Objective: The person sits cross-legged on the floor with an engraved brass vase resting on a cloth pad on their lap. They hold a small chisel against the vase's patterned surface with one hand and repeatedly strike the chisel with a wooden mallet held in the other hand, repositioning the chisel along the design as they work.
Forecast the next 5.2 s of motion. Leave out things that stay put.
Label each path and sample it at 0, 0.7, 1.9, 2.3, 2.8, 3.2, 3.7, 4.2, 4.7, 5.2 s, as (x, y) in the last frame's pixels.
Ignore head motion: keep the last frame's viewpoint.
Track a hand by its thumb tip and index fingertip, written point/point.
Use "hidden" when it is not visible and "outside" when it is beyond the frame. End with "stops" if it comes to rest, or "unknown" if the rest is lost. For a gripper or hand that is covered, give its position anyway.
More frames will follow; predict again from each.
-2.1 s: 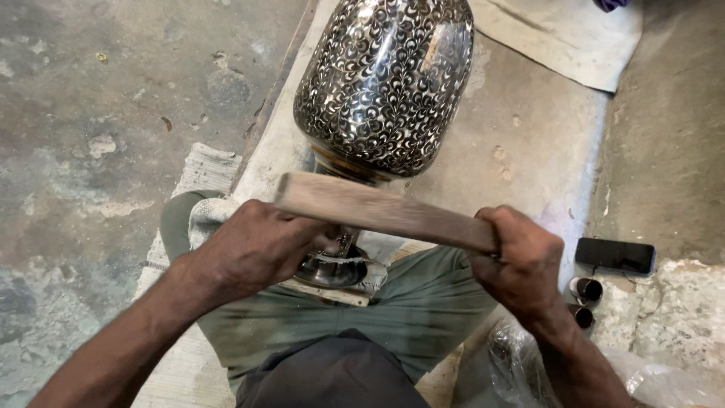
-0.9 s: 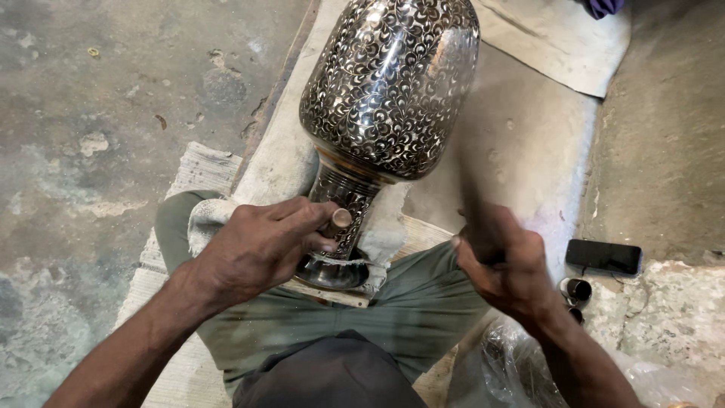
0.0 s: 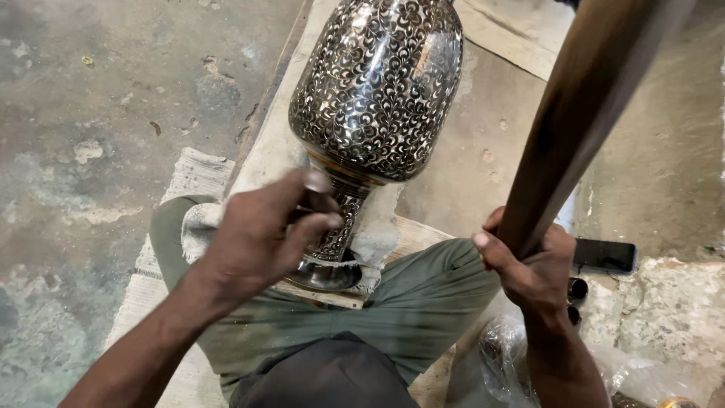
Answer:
wooden mallet stick: (583, 113) (364, 186) (378, 188) (392, 194) (541, 171) (399, 208) (463, 208) (386, 215) (403, 214) (411, 212)
small metal chisel: (317, 193) (320, 210) (335, 201) (344, 208) (341, 218) (347, 217) (353, 220) (358, 224) stops
left hand: (331, 218)/(327, 194) (311, 224)/(322, 183) (306, 224)/(327, 192) (315, 225)/(339, 196) (304, 232)/(342, 204) (310, 237)/(335, 208) (310, 236)/(346, 218) (317, 233)/(349, 221) (324, 226)/(362, 223) (333, 224)/(358, 218)
right hand: (480, 233)/(485, 227) (451, 223)/(461, 208) (458, 225)/(469, 215) (463, 237)/(475, 225) (467, 257)/(480, 252) (447, 251)/(458, 244) (459, 255)/(467, 235) (462, 252)/(465, 216) (472, 257)/(485, 211) (475, 245)/(485, 216)

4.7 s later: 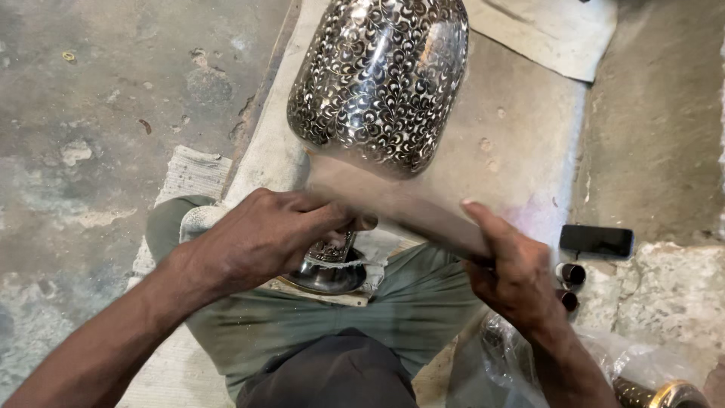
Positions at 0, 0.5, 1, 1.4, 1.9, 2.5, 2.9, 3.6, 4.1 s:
wooden mallet stick: (402, 207) (410, 204) (473, 170) (518, 157) (383, 197) (384, 154) (368, 175) (385, 170) (374, 193)
small metal chisel: (361, 222) (362, 218) (363, 213) (359, 210) (352, 203) (343, 194) (334, 202) (347, 202) hidden
left hand: (323, 222)/(361, 217) (332, 220)/(358, 213) (326, 217)/(365, 191) (322, 222)/(353, 194) (312, 218)/(346, 205) (317, 218)/(337, 178) (314, 220)/(327, 194) (312, 217)/(338, 194) (314, 214)/(345, 196)
right hand: (472, 247)/(485, 202) (475, 236)/(484, 206) (475, 232)/(494, 205) (474, 219)/(488, 187) (476, 229)/(479, 192) (464, 212)/(469, 187) (464, 219)/(465, 191) (460, 218)/(466, 204) (459, 218)/(463, 199)

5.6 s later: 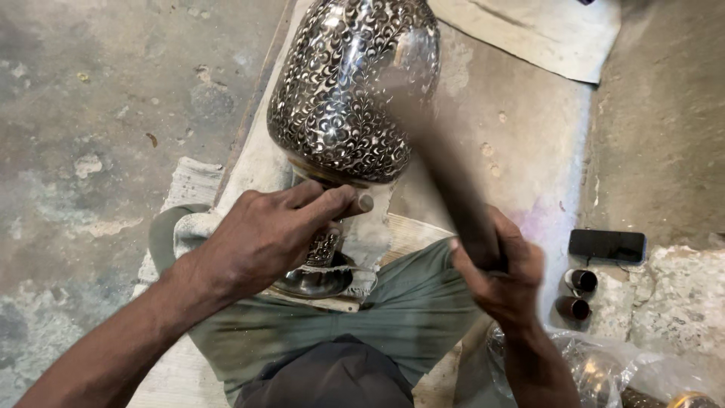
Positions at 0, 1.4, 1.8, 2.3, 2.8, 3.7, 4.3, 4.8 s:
wooden mallet stick: (447, 179) (394, 175) (472, 123) (368, 182) (424, 137) (378, 181) (387, 171) (626, 124)
small metal chisel: (359, 206) (345, 194) (347, 199) (340, 208) (350, 189) (348, 199) (350, 197) (304, 176)
left hand: (328, 230)/(353, 194) (307, 216)/(336, 176) (304, 218)/(341, 178) (305, 222)/(339, 193) (311, 213)/(341, 177) (309, 211)/(342, 190) (309, 209)/(342, 186) (320, 198)/(308, 163)
right hand: (462, 248)/(480, 208) (468, 224)/(479, 201) (467, 223)/(480, 205) (468, 226)/(468, 195) (466, 219)/(477, 191) (464, 225)/(476, 196) (465, 226)/(472, 198) (492, 230)/(505, 200)

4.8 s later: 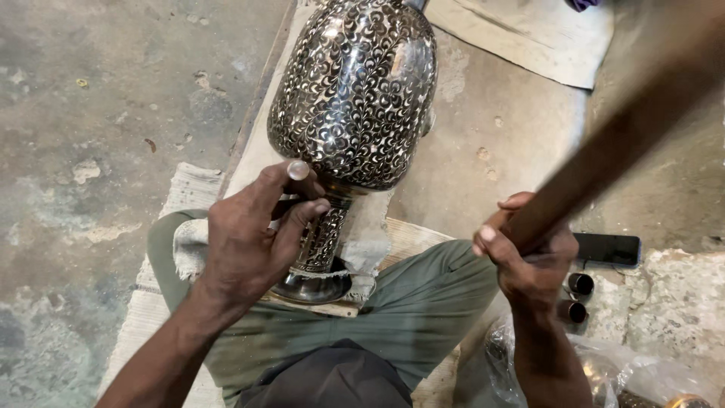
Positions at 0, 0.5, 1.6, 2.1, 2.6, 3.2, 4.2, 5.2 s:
wooden mallet stick: (621, 130) (456, 131) (357, 154) (365, 119) (356, 158) (365, 173) (386, 180) (380, 178)
small metal chisel: (304, 181) (327, 188) (317, 191) (319, 192) (323, 193) (315, 200) (356, 204) (353, 204)
left hand: (319, 203)/(307, 169) (307, 211)/(326, 166) (313, 207)/(316, 164) (313, 210)/(324, 172) (315, 211)/(323, 166) (319, 214)/(317, 163) (316, 207)/(357, 178) (309, 213)/(346, 179)
right hand: (490, 234)/(502, 204) (475, 224)/(488, 202) (474, 189)/(485, 177) (469, 197)/(479, 183) (472, 202)/(483, 181) (473, 195)/(483, 182) (451, 237)/(470, 207) (459, 233)/(472, 203)

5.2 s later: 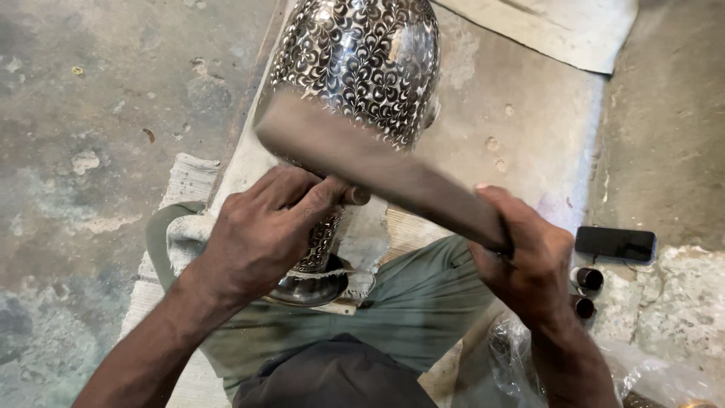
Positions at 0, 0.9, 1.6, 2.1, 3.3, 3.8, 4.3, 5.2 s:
wooden mallet stick: (383, 170) (484, 167) (328, 177) (298, 155) (344, 195) (506, 97) (509, 83) (411, 105)
small metal chisel: (353, 197) (279, 204) (291, 211) (293, 199) hidden (299, 191) (333, 190) (343, 199)
left hand: (308, 207)/(346, 172) (305, 212)/(287, 193) (313, 218)/(292, 186) (309, 217)/(275, 174) (317, 227)/(318, 204) (313, 220)/(310, 181) (331, 223)/(330, 176) (335, 224)/(341, 188)
right hand: (463, 227)/(477, 197) (468, 227)/(497, 183) (463, 174)/(467, 165) (464, 170)/(474, 161) (471, 188)/(478, 181) (479, 212)/(496, 191) (468, 200)/(481, 168) (488, 209)/(492, 178)

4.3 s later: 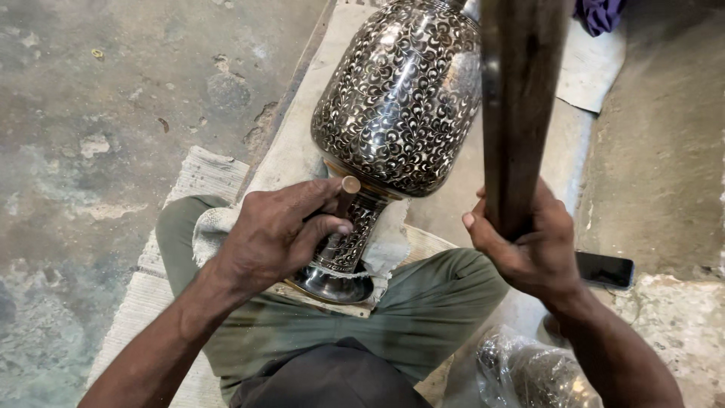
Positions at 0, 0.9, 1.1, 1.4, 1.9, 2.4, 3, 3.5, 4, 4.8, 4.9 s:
wooden mallet stick: (519, 111) (425, 122) (417, 126) (395, 187) (409, 178) (446, 141) (497, 106) (404, 170) (435, 142) (407, 172) (398, 173)
small metal chisel: (347, 195) (356, 205) (359, 206) (358, 214) (363, 211) (363, 185) (368, 185) (363, 196) (366, 191) (356, 194) (354, 200)
left hand: (342, 227)/(345, 182) (346, 228)/(356, 194) (339, 224)/(363, 189) (343, 223)/(365, 199) (336, 219)/(364, 196) (359, 218)/(367, 173) (360, 212)/(369, 172) (360, 211)/(372, 179) (348, 211)/(368, 175) (354, 222)/(353, 193) (352, 222)/(359, 189)
right hand: (472, 216)/(486, 187) (489, 226)/(496, 197) (493, 227)/(496, 199) (498, 232)/(502, 201) (501, 232)/(506, 197) (511, 226)/(523, 190) (497, 211)/(508, 191) (509, 218)/(507, 184) (508, 220)/(503, 181) stops

